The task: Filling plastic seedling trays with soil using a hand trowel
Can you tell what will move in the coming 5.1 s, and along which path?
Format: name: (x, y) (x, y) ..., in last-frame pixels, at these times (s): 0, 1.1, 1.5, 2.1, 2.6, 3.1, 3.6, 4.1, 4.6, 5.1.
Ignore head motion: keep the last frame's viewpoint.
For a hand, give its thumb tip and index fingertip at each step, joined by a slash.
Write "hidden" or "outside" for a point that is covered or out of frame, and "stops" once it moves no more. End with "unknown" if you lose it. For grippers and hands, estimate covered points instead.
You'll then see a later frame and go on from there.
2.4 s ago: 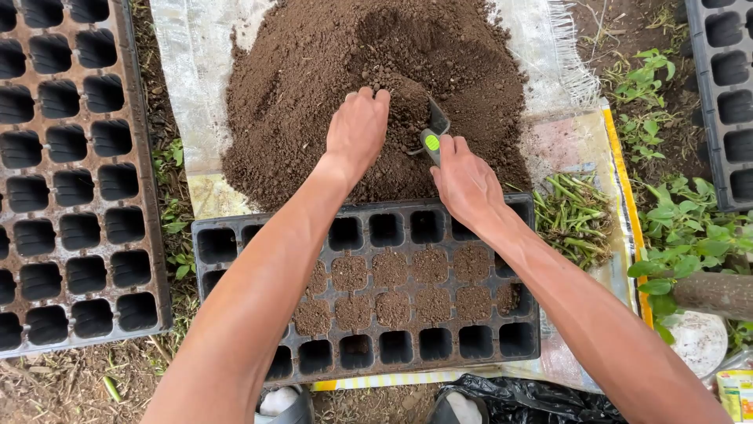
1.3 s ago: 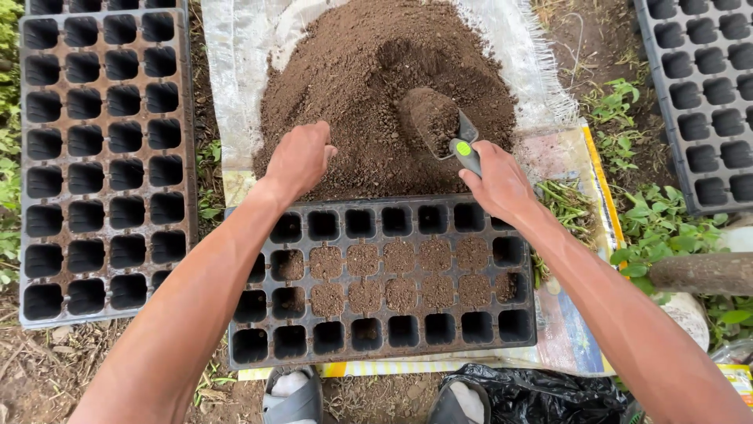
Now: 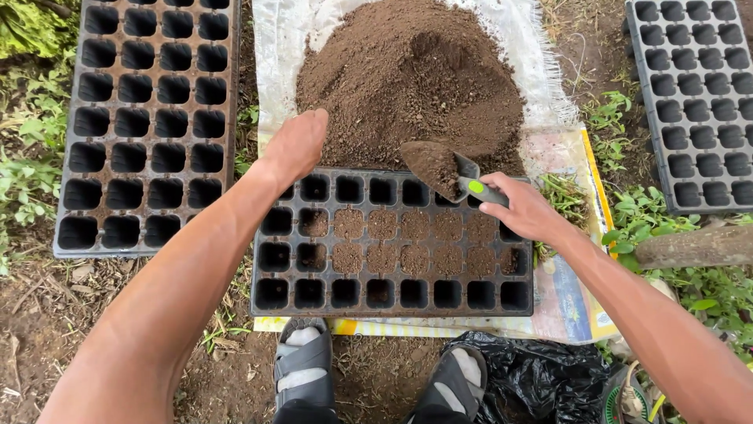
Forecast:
metal hand trowel with grey and green handle: (459, 180) (447, 186) (438, 184) (442, 178) (424, 167) (443, 177) (453, 174) (456, 172) (456, 165) (457, 164)
left hand: (317, 141)/(313, 136) (339, 144)/(337, 134) (339, 143)/(331, 138) (346, 140)/(338, 142) (338, 135)/(337, 128) (333, 154)/(324, 145) (332, 156)/(324, 154) (256, 265)/(247, 260) (409, 228)/(414, 225) (411, 230)/(415, 228)
right hand: (481, 206)/(481, 183) (474, 202)/(468, 184) (466, 202)/(460, 185) (473, 194)/(463, 175) (462, 177)/(443, 165) (480, 191)/(470, 177) (482, 197)/(479, 175) (487, 196)/(485, 174) (482, 191)/(483, 168) (482, 187)/(484, 169)

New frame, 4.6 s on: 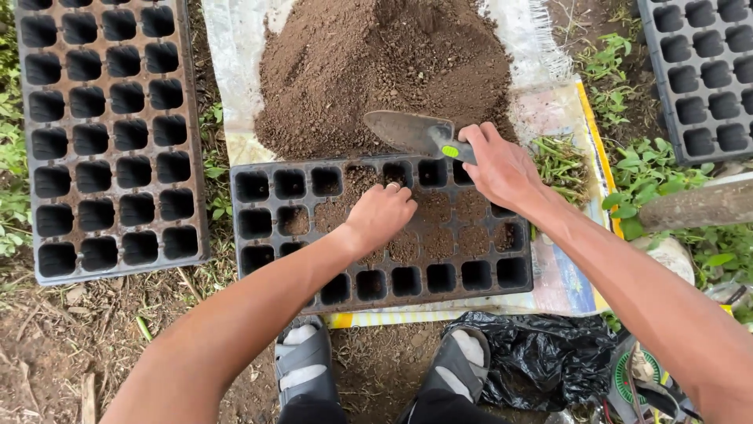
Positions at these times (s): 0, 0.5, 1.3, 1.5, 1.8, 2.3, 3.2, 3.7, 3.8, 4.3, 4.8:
metal hand trowel with grey and green handle: (435, 141) (435, 141) (438, 142) (435, 144) (431, 154) (424, 158) (419, 167) (422, 168) (423, 168) (436, 166) (443, 168)
left hand: (394, 214)/(399, 210) (397, 215)/(402, 212) (360, 221)/(354, 225) (339, 217)/(331, 219) (277, 217)/(271, 216) (336, 224)/(328, 208) (314, 206)/(304, 211) (358, 208)/(360, 192) (357, 207)/(360, 199) (328, 199)/(329, 196) (322, 203)/(325, 195)
right hand: (466, 167)/(465, 142) (466, 163)/(465, 143) (468, 170)/(467, 144) (467, 173)/(464, 147) (465, 180)/(462, 157) (459, 182)/(454, 158) (450, 191)/(443, 170) (451, 194)/(448, 168) (451, 193)/(450, 170) (463, 192)/(462, 169) (473, 191)/(470, 168)

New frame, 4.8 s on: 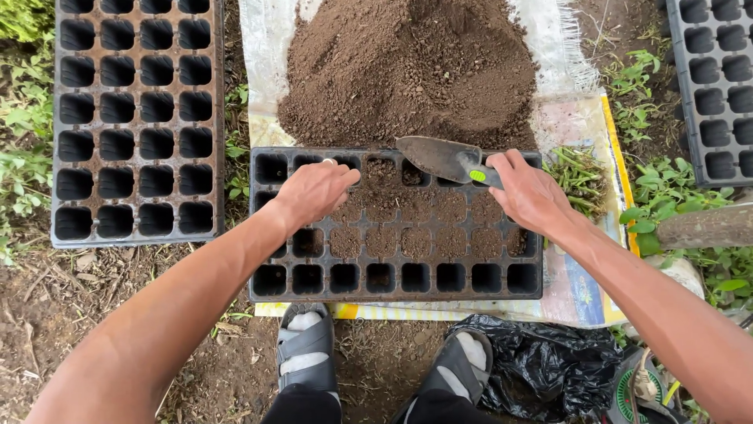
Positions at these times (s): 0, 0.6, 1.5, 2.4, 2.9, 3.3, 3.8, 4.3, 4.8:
metal hand trowel with grey and green handle: (464, 166) (464, 167) (463, 167) (467, 173) (466, 174) (456, 193) (438, 216) (439, 220) (404, 230)
left hand: (340, 191)/(343, 183) (341, 190)/(358, 173) (368, 206)/(365, 187) (338, 183)/(334, 183) (338, 189)/(329, 180) (368, 209)/(364, 189) (344, 197)/(344, 186) (338, 188)/(335, 186) (330, 171)/(321, 166)
right hand: (492, 192)/(491, 168) (493, 192)/(491, 169) (494, 193)/(495, 172) (497, 200)/(497, 178) (497, 203)/(495, 180) (487, 211)/(483, 193) (470, 236)/(465, 220) (464, 242)/(457, 224) (436, 244)/(426, 234)

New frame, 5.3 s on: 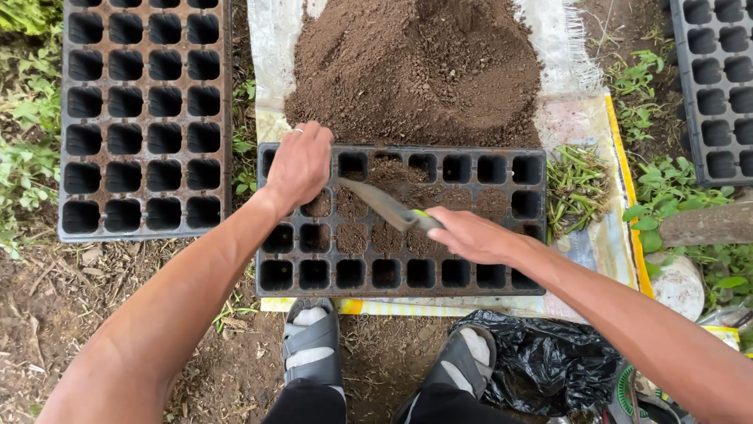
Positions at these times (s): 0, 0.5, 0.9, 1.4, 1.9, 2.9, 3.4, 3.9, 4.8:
metal hand trowel with grey and green handle: (402, 214) (442, 186) (411, 210) (424, 203) (445, 182) (403, 231) (481, 142) (475, 139) (457, 134)
left hand: (324, 148)/(322, 153) (342, 150)/(327, 149) (334, 154)/(331, 150) (334, 168)/(334, 162) (325, 170)/(320, 165) (318, 166)/(314, 159) (325, 172)/(315, 163) (323, 174)/(313, 165) (328, 173)/(315, 159)
right hand: (433, 234)/(426, 225) (467, 212)/(461, 206) (439, 228)/(432, 218) (453, 224)/(444, 213) (468, 202)/(462, 198) (438, 237)/(424, 233) (503, 167)/(504, 142) (507, 154)/(497, 139) (483, 160)/(473, 140)

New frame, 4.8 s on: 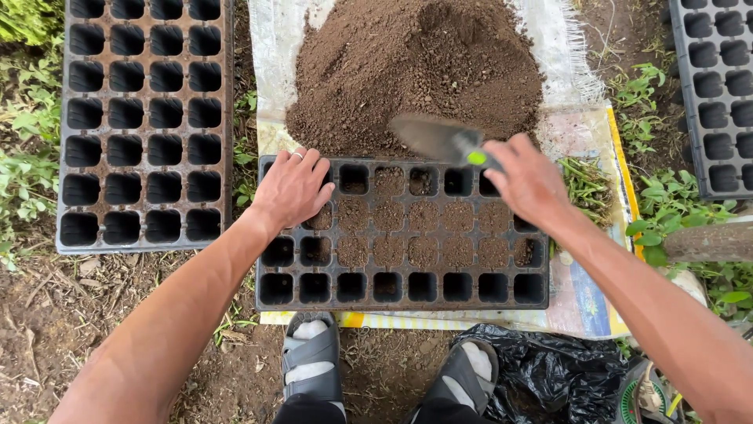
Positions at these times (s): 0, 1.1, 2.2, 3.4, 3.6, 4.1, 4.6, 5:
metal hand trowel with grey and green handle: (461, 148) (477, 106) (509, 162) (510, 186) (478, 211) (502, 185) (460, 196) (472, 212)
left hand: (331, 186)/(318, 172) (336, 182)/(325, 153) (344, 196)/(332, 159) (337, 199)/(332, 159) stops
right hand: (487, 175)/(477, 155) (489, 130)/(496, 116) (534, 185)/(532, 160) (527, 225)/(536, 202) (503, 241)/(504, 222) (513, 217)/(522, 200) (465, 231)/(474, 215) (490, 239)/(493, 221)

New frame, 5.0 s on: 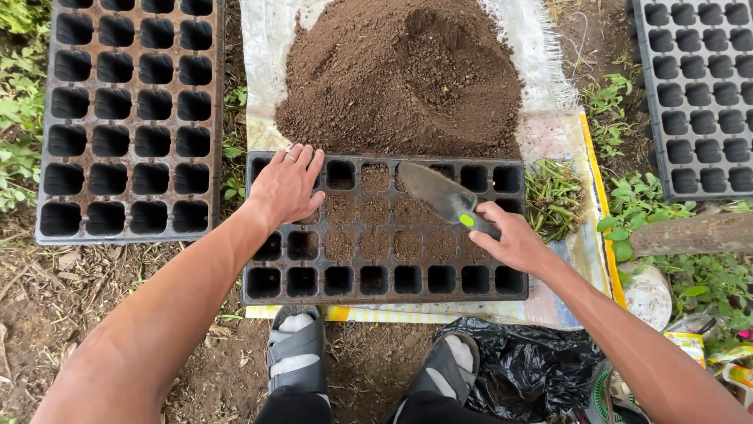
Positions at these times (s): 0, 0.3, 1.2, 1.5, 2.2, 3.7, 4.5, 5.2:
metal hand trowel with grey and green handle: (454, 206) (441, 174) (469, 196) (462, 197) (455, 199) (436, 212) (450, 183) (557, 151)
right hand: (471, 232)/(474, 215) (453, 208)/(457, 190) (490, 219)/(488, 200) (480, 220)/(478, 202) (477, 221)/(475, 205) (453, 227)/(452, 233) (462, 198)/(461, 205) (577, 167)/(574, 153)

